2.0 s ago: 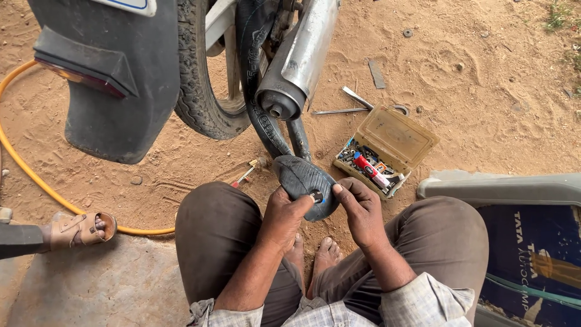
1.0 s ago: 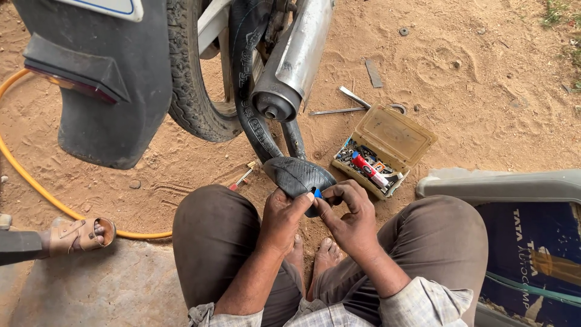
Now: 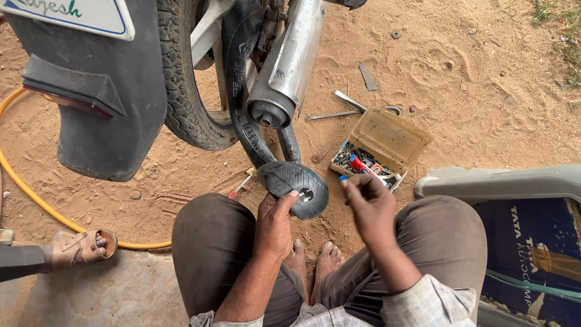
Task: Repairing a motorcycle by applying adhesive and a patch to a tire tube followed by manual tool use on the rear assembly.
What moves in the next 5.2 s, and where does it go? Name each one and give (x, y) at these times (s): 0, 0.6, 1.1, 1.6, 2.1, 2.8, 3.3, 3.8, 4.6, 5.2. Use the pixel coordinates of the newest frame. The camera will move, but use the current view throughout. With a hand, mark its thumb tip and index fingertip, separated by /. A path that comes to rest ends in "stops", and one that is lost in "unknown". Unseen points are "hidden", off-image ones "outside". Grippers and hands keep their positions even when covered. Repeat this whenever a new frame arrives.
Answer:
black rubber inner tube: (290, 183) (293, 186) (298, 187) (305, 186) (302, 186) (291, 191) (278, 199) (259, 180) (293, 193) (268, 181)
blue patch backing film: (343, 179) (321, 221) stops
left hand: (293, 194)/(298, 184) (279, 186)/(287, 178) (290, 188)/(302, 185) (327, 208)/(323, 197) (322, 204)/(321, 194) (306, 198)/(306, 194) (299, 207)/(296, 201) (280, 194)/(280, 185) (310, 188)/(312, 183) (281, 182)/(277, 173)
right hand: (345, 185)/(347, 186) (342, 190)/(345, 186) (333, 195)/(325, 192) (340, 191)/(332, 191) (336, 193)/(329, 192) (326, 202)/(320, 198) (504, 233)/(496, 230) unknown

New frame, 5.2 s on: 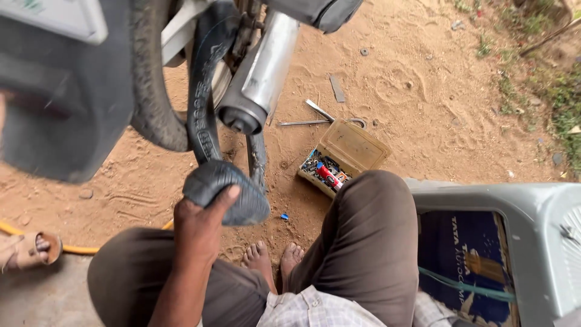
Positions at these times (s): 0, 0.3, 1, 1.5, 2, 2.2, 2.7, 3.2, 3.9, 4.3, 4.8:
black rubber inner tube: (222, 188) (219, 207) (222, 214) (247, 182) (247, 110) (245, 107) (256, 111) (262, 110) (262, 109) (262, 114) (260, 116)
tan plastic toolbox with hinged lid: (341, 158) (341, 158) (341, 158) (341, 158) (341, 158) (341, 158) (341, 158) (340, 181) (332, 189) stops
long steel tire lever: (326, 115) (326, 115) (326, 115) (326, 115) (326, 115) (326, 115) (326, 115) (326, 115) (340, 131) (372, 78) (354, 52)
left hand: (235, 189)/(232, 180) (231, 202)/(226, 191) (227, 214)/(228, 205) (233, 176)/(240, 171) (245, 104)/(229, 114) (253, 107)/(231, 105) (274, 123)/(257, 96) (275, 125)/(259, 98) stops
right hand: (409, 226)/(399, 224) (409, 208)/(393, 208) (239, 219)/(241, 209) (251, 178)/(249, 183) (257, 104)/(268, 115) (258, 106)/(269, 115) (320, 90)/(322, 101) (362, 117)/(367, 129) (348, 145)/(352, 144) (362, 93)/(358, 106) (313, 90)/(312, 105)

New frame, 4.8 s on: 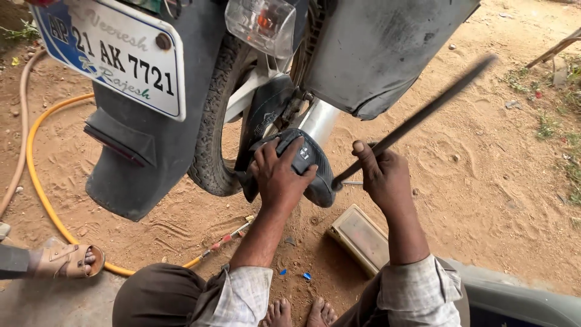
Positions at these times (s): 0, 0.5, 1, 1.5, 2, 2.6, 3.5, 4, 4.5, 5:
long steel tire lever: (414, 120) (412, 163) (437, 160) (417, 174) (434, 175) (433, 166) (432, 165) (413, 168) (421, 168) (420, 172)
right hand: (359, 144)/(356, 156) (354, 143)/(342, 145) (365, 138)/(350, 142) (364, 147)/(346, 147) (361, 151)/(342, 152) (357, 146)/(338, 149) (357, 144)/(339, 145) (354, 146)/(335, 146) (362, 144)/(341, 143) (350, 149)/(334, 149)

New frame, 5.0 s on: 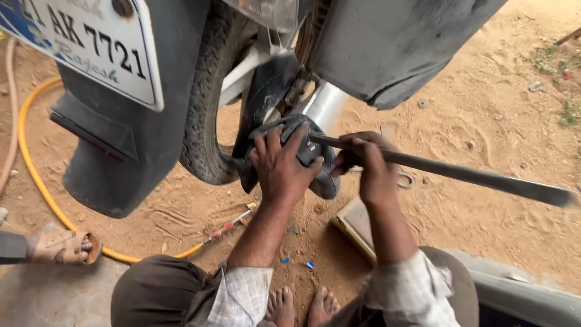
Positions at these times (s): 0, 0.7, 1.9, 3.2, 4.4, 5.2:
long steel tire lever: (441, 168) (456, 160) (459, 182) (461, 166) (444, 158) (446, 173)
right hand: (364, 138)/(346, 137) (385, 129)/(361, 130) (365, 139)/(349, 136) (377, 141)/(351, 145) (367, 136)/(342, 141) (372, 133)/(345, 136)

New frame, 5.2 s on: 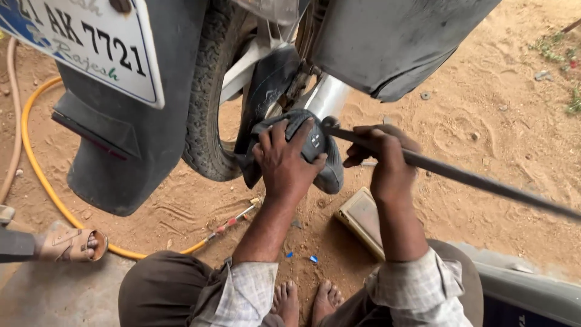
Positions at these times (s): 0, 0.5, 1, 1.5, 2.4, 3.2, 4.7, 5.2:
long steel tire lever: (451, 173) (451, 157) (446, 179) (456, 162) (468, 136) (471, 167) (462, 154) (448, 147)
right hand: (378, 132)/(351, 135) (371, 133)/(346, 135) (371, 137)/(349, 135) (373, 137)/(353, 136) (476, 146)/(455, 134) (547, 148)/(484, 178) (494, 125)/(444, 159) (470, 112)/(432, 146)

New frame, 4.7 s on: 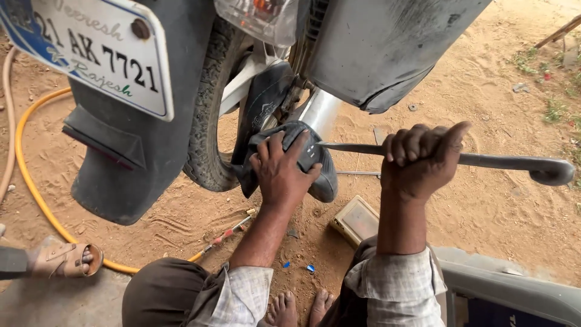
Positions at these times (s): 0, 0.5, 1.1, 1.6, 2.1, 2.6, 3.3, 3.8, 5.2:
long steel tire lever: (445, 157) (432, 151) (445, 159) (433, 155) (450, 156) (432, 152) (436, 158) (417, 162) (450, 160)
right hand: (471, 130)/(429, 162) (449, 119)/(417, 150) (449, 122)/(416, 153) (442, 120)/(412, 151) (462, 124)/(429, 152) (438, 118)/(413, 147) (447, 124)/(417, 156) (396, 124)/(385, 156) (455, 124)/(429, 156)

